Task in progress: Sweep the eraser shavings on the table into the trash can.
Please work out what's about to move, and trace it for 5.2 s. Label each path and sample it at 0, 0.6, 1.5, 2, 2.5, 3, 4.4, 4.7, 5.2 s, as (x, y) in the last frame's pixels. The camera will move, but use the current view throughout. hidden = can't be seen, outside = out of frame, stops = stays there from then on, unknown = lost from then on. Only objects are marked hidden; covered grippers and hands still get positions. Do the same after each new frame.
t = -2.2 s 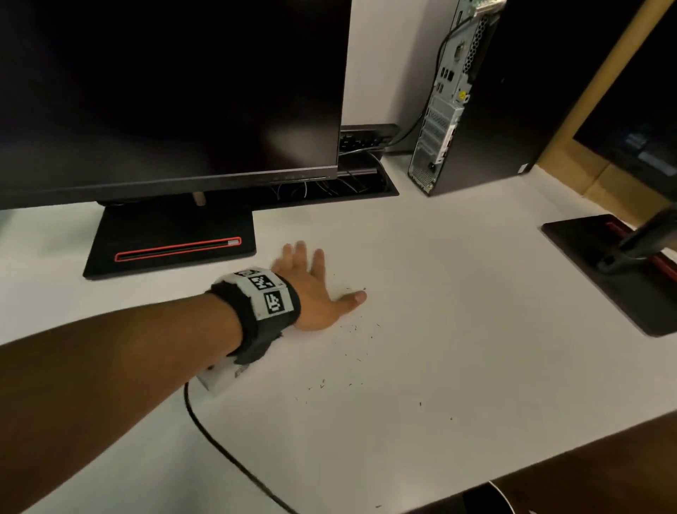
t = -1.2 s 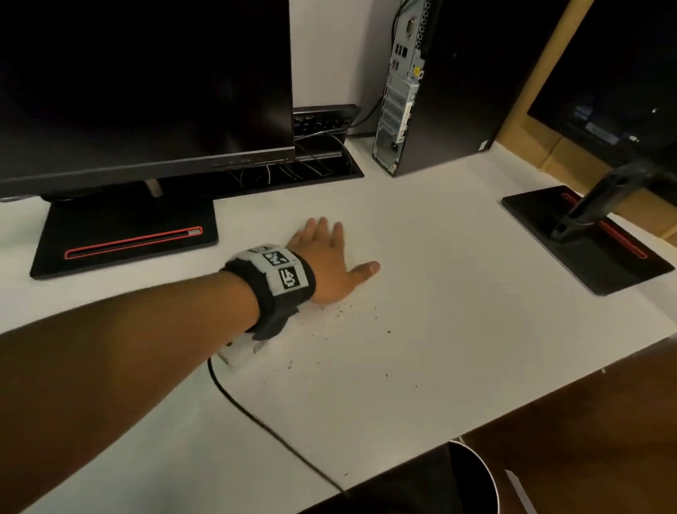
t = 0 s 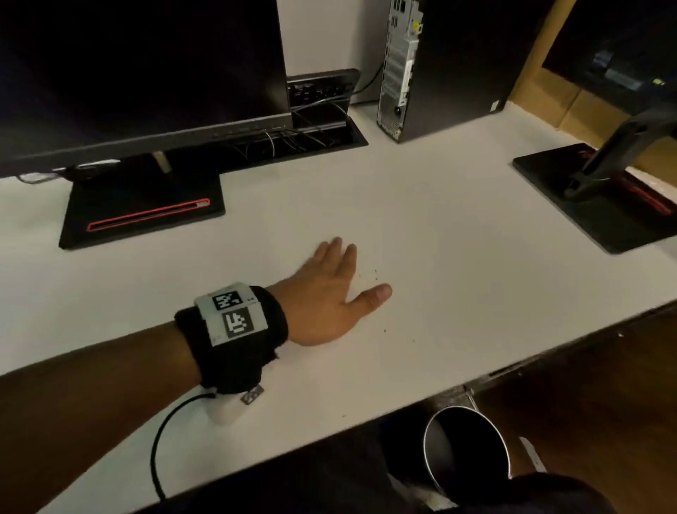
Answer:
dark eraser shavings: hidden hidden hidden (347, 279) (347, 279) (347, 279) hidden (393, 316) (393, 316)

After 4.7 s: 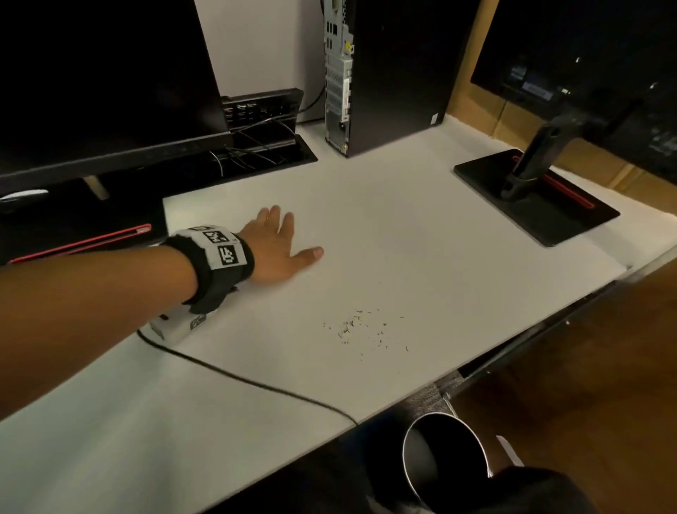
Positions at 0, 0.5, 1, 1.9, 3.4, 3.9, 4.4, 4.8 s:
dark eraser shavings: (358, 329) (358, 329) hidden hidden (397, 327) hidden hidden hidden

